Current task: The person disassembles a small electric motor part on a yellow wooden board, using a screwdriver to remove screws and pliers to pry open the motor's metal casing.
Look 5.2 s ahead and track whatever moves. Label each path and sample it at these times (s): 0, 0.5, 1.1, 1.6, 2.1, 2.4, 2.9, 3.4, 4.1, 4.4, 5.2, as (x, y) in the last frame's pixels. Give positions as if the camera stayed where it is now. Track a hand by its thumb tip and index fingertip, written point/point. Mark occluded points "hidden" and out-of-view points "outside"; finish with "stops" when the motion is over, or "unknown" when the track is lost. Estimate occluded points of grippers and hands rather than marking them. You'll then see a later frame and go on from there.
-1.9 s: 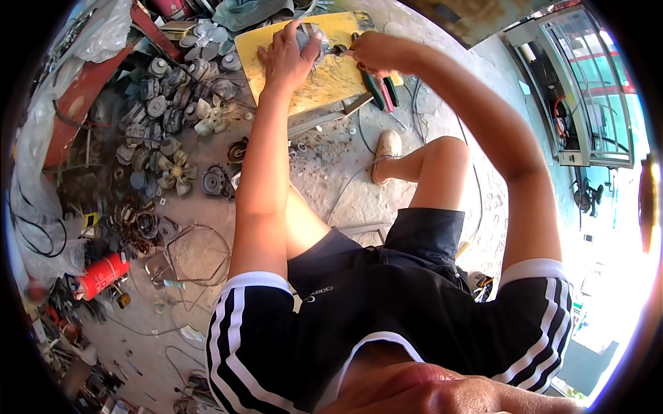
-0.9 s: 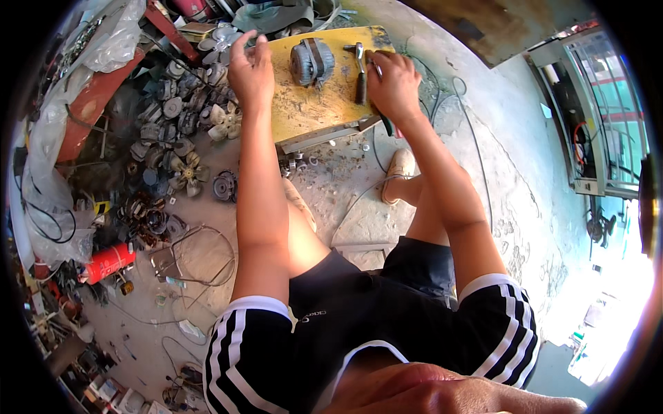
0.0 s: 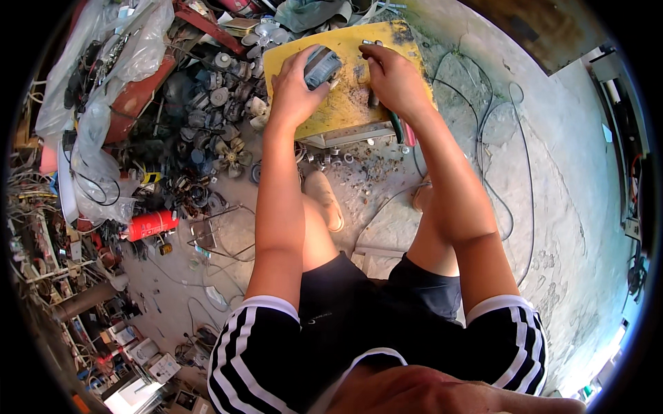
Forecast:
left hand: (324, 84)/(313, 47) (340, 72)/(323, 47) stops
right hand: (371, 60)/(363, 48) (354, 63)/(345, 56) (356, 65)/(348, 56) (362, 64)/(345, 54) (361, 65)/(343, 54) (362, 65)/(343, 53) (364, 61)/(342, 49) (366, 64)/(346, 51) stops

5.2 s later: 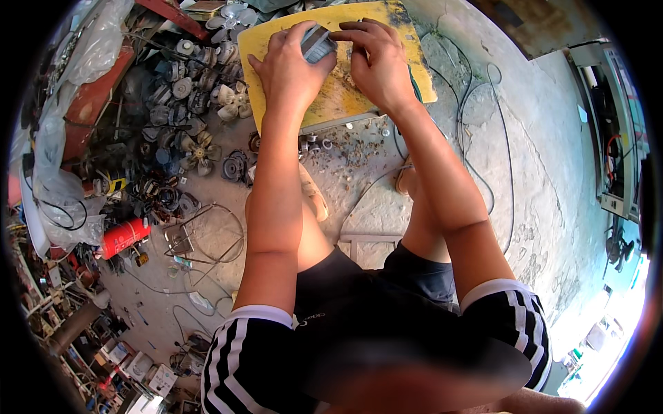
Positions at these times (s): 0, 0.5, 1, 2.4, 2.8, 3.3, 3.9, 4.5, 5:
small grey electric motor: (316, 43) (317, 43) hidden (317, 43) (317, 42) (313, 46) (314, 53) (306, 55) (305, 57)
right hand: (358, 50)/(337, 34) (359, 48)/(338, 31) (362, 49)/(343, 31) (356, 48)/(345, 27) (353, 45)/(346, 28) (354, 52)/(345, 25) (349, 61)/(345, 27) (300, 83)/(331, 31) (301, 82)/(329, 34)

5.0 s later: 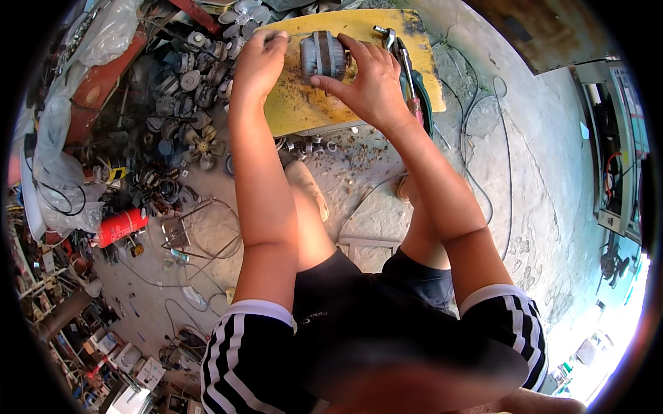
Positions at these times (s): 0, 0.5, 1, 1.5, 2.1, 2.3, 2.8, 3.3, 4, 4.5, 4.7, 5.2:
small grey electric motor: (322, 58) (328, 61) (328, 61) (322, 59) (322, 56) (328, 52) (340, 50) stops
left hand: (283, 32)/(281, 35) (338, 25)/(333, 19) (312, 30)/(299, 24) (341, 85)/(304, 58) (340, 70)/(302, 36) (343, 69)/(314, 33) (357, 66)/(331, 28) stops
right hand: (314, 83)/(345, 37) (358, 38)/(357, 32) (367, 64)/(371, 55) (351, 73)/(349, 61) (350, 59)/(353, 49) (356, 51)/(355, 38) (367, 50)/(362, 38) (375, 51)/(362, 36) (381, 52)/(363, 33) stops

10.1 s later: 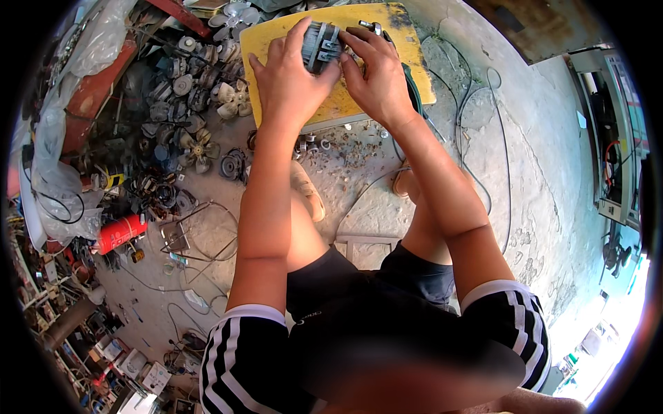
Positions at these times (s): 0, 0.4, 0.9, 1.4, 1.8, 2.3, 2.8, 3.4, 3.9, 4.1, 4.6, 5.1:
small grey electric motor: (321, 47) (312, 52) (310, 42) (309, 34) (309, 34) (308, 35) (309, 35) (308, 36) (309, 38) (308, 38) (308, 38) (309, 33)
red-handled socket screwdriver: hidden (391, 82) (391, 82) (391, 82) (391, 82) (391, 82) (391, 82) (391, 82) (391, 82) (404, 97) (409, 76) (309, 82)
left hand: (333, 60)/(307, 22) (293, 35)/(290, 33) (265, 23)/(264, 21) (319, 38)/(311, 26) (319, 67)/(287, 44) (320, 64)/(290, 47) (328, 54)/(293, 46) (327, 57)/(291, 47) (331, 61)/(286, 39) (335, 61)/(285, 33) (327, 53)/(291, 32) (278, 44)/(294, 43)
right hand: (346, 58)/(342, 35) (320, 77)/(329, 32) (320, 68)/(328, 22) (330, 52)/(339, 33) (348, 62)/(348, 50) (334, 58)/(326, 46) (337, 61)/(324, 45) (349, 48)/(349, 35) (402, 91)/(412, 90) (394, 91)/(405, 89) (405, 51)/(400, 56) (395, 52)/(384, 62)

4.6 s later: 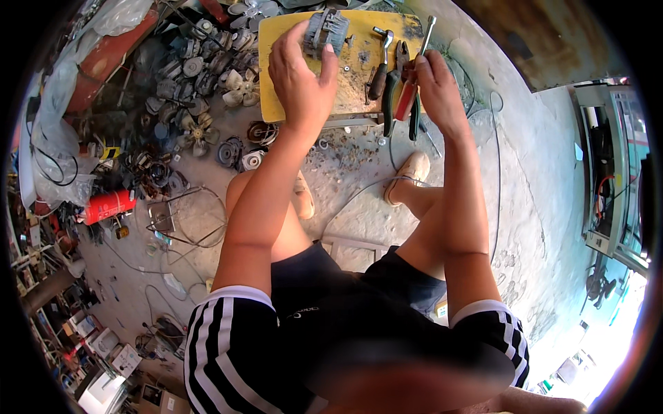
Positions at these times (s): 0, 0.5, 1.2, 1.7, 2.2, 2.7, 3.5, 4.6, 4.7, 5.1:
small grey electric motor: (325, 34) (326, 30) (326, 34) (327, 35) (322, 30) (319, 38) (319, 37) (310, 36) (309, 35) (301, 44)
red-handled socket screwdriver: (416, 70) (333, 54) (390, 52) (386, 55) (372, 49) (375, 43) (371, 45) (356, 20) (355, 18) (420, 16)
left hand: (341, 51)/(310, 27) (297, 35)/(311, 38) (344, 60)/(303, 31) (343, 57)/(303, 28) (339, 47)/(303, 19) (334, 50)/(307, 22) (335, 49)/(307, 20) (327, 39)/(295, 20) (326, 38)/(294, 21) (310, 37)/(284, 22)
right hand: (414, 59)/(408, 65) (404, 58)/(393, 67) (442, 50)/(428, 60) (435, 54)/(420, 63) (427, 63)/(404, 64) (427, 50)/(411, 65) (423, 52)/(413, 64) (426, 34)/(432, 24) (428, 35)/(430, 26) (414, 33)/(418, 24)

